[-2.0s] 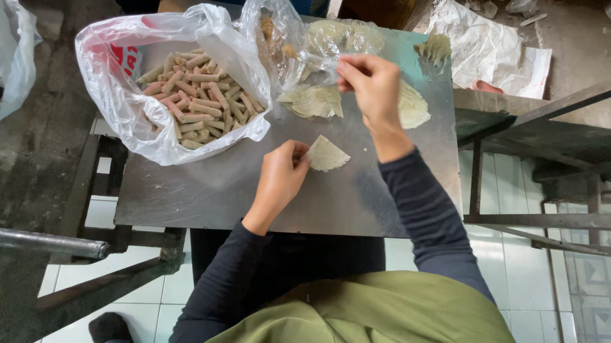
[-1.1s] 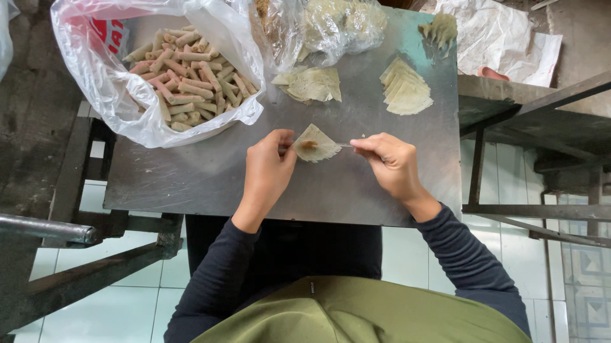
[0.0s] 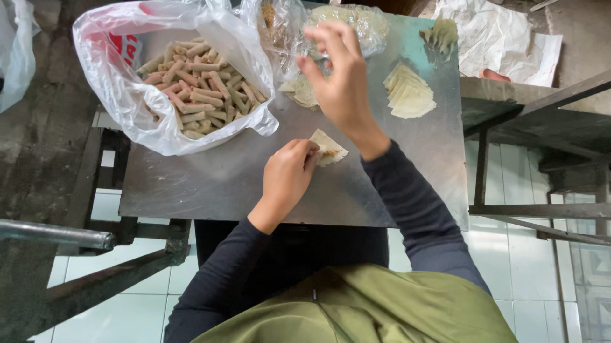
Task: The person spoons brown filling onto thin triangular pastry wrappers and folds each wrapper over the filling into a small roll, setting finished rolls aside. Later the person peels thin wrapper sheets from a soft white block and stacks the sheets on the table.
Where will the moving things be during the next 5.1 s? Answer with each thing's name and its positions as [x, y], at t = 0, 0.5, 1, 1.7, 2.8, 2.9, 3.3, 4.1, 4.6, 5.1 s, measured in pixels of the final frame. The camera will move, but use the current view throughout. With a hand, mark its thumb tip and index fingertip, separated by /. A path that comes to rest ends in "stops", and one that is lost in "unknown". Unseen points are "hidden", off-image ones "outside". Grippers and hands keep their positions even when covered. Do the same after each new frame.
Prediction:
triangular pastry wrapper: [327, 149] [326, 147] [321, 142] [315, 142] [321, 138] [322, 137] [321, 131] [339, 127] hidden hidden
left hand: [317, 153]/[314, 150] [310, 164]/[314, 157] [312, 163]/[316, 154] [313, 150]/[306, 138] [312, 138]/[310, 134] [312, 144]/[314, 140] [313, 124]/[304, 116] [326, 131]/[322, 126] [300, 97]/[301, 87] [392, 99]/[388, 94]
right hand: [301, 58]/[307, 33] [344, 155]/[349, 151] [328, 160]/[327, 147] [324, 146]/[326, 141] [326, 140]/[331, 136] [329, 144]/[331, 139] [329, 124]/[337, 119] [400, 118]/[405, 109] [394, 113]/[398, 109] [453, 83]/[452, 82]

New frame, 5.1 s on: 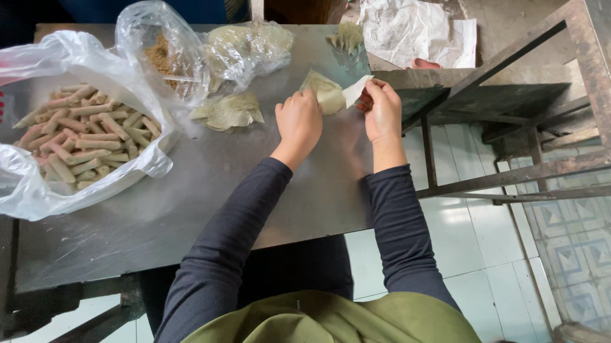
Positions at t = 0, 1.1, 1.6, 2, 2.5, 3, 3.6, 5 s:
small clear plastic spoon: [181, 78] [181, 78] [176, 79] [173, 79] [170, 49] [180, 58] [260, 127] [269, 121]
triangular pastry wrapper: [356, 91] [264, 164] [249, 172] [249, 172] [249, 172] [256, 175] [255, 183] [256, 181]
clear plastic bag of brown filling: [164, 55] [164, 55] [172, 45] [160, 59] [150, 67] stops
left hand: [317, 105]/[312, 102] [246, 170]/[239, 155] [169, 24]/outside [127, 67]/[113, 37] [226, 161]/[213, 151] [241, 185]/[232, 174] [236, 189]/[228, 183] [233, 186]/[236, 180]
right hand: [370, 81]/[369, 80] [296, 155]/[303, 148] [191, 75]/[192, 70] [203, 88]/[199, 81] [193, 59]/[188, 51] [196, 55]/[192, 54] [296, 128]/[289, 125] [298, 131]/[291, 127]

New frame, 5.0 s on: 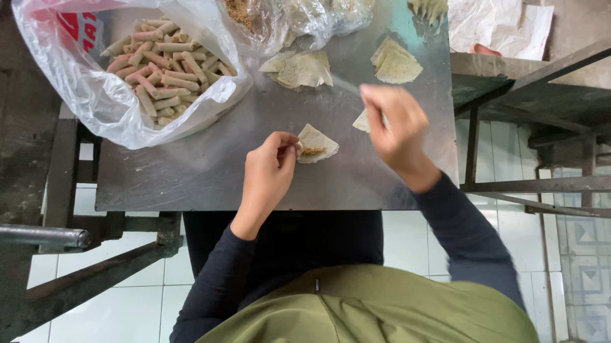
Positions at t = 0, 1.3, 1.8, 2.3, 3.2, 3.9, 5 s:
small clear plastic spoon: [344, 84] [249, 19] stops
left hand: [291, 146]/[295, 141] [306, 155]/[305, 151] [307, 154]/[306, 151] [307, 154]/[306, 151] [306, 145]/[301, 144] stops
right hand: [371, 98]/[368, 93] [333, 145]/[338, 143] [335, 139]/[340, 137] [322, 153]/[319, 146] [317, 144]/[314, 139] [312, 143]/[321, 137] [320, 140]/[321, 138]

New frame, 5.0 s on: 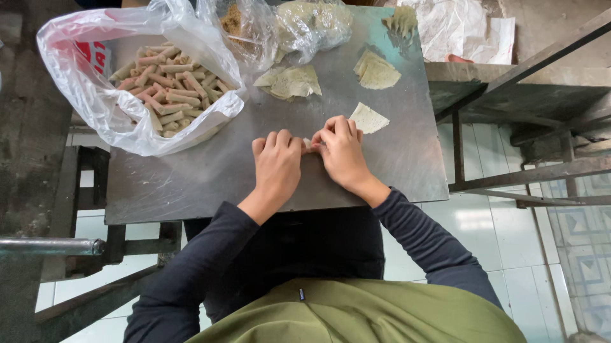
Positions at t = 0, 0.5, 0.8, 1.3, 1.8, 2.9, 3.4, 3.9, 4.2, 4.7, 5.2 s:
small clear plastic spoon: [243, 40] [243, 40] [243, 40] [243, 40] [243, 40] [239, 14] [248, 19] [281, 29] [326, 114] [320, 143] [331, 144]
triangular pastry wrapper: [308, 145] [301, 124] [296, 134] hidden hidden hidden hidden hidden hidden hidden hidden
triangular pastry wrapper: [368, 119] [368, 119] [358, 122] [339, 122] [307, 142] [307, 144] stops
left hand: [299, 147]/[299, 147] [296, 120]/[287, 103] [300, 134]/[291, 128] [173, 64]/[150, 54] [290, 149]/[275, 144] [288, 150]/[284, 152] [292, 149]/[285, 142] [286, 152]/[278, 143] [283, 152]/[275, 142] [282, 150]/[274, 139] [280, 148]/[280, 140]
right hand: [315, 145]/[316, 144] [302, 118]/[310, 110] [347, 130]/[353, 121] [347, 132]/[342, 130] [260, 31]/[262, 23] [247, 18]/[248, 15] [257, 17]/[257, 17] [307, 35]/[305, 32] [353, 115]/[348, 111] [344, 144]/[336, 138] [367, 150]/[353, 143]

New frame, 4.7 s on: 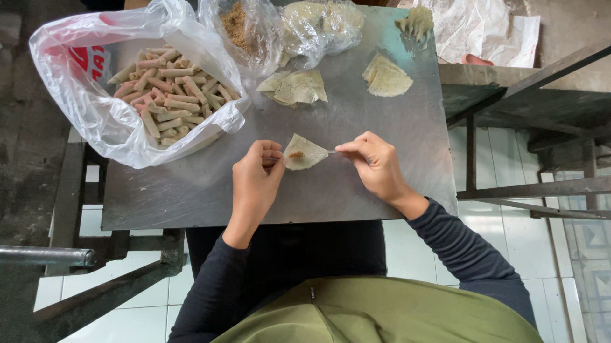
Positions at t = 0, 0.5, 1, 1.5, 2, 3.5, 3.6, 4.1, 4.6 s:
left hand: [283, 159]/[275, 147] [282, 157]/[281, 148] [293, 166]/[288, 154] [295, 167]/[290, 157] [298, 172]/[299, 165] [292, 166]/[297, 160] [293, 162]/[295, 159] [295, 154]/[292, 152] [296, 153]/[289, 148]
right hand: [348, 154]/[340, 148] [372, 162]/[357, 155] [274, 18]/[285, 5] [327, 154]/[336, 145] [323, 154]/[331, 150] [310, 171]/[303, 156] [312, 168]/[305, 158] [304, 150]/[304, 145] [302, 151]/[309, 142]

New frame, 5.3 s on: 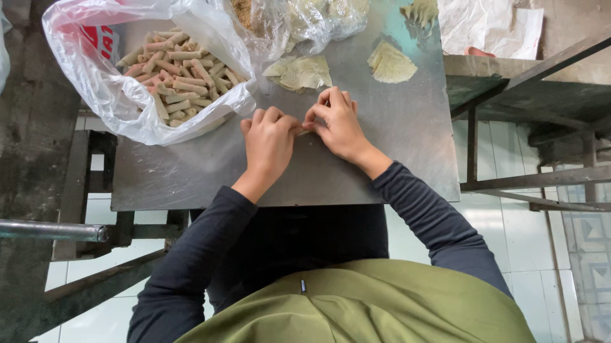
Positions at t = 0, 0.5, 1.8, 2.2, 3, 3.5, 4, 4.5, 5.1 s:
triangular pastry wrapper: hidden hidden hidden hidden hidden [389, 64] [393, 61] [420, 54] [323, 116]
left hand: [298, 128]/[298, 127] [293, 120]/[281, 108] [368, 91]/[365, 85] [368, 76]/[363, 72] [383, 50]/[375, 52] [367, 64]/[367, 64] [367, 69]/[366, 69] [374, 54]/[366, 57] [306, 120]/[299, 114]
right hand: [306, 126]/[309, 124] [306, 115]/[315, 105] [404, 81]/[390, 77] [422, 77]/[417, 71] [386, 73]/[396, 60] [400, 81]/[410, 73] [411, 54]/[418, 51] [435, 44]/[441, 37] [298, 54]/[303, 39]

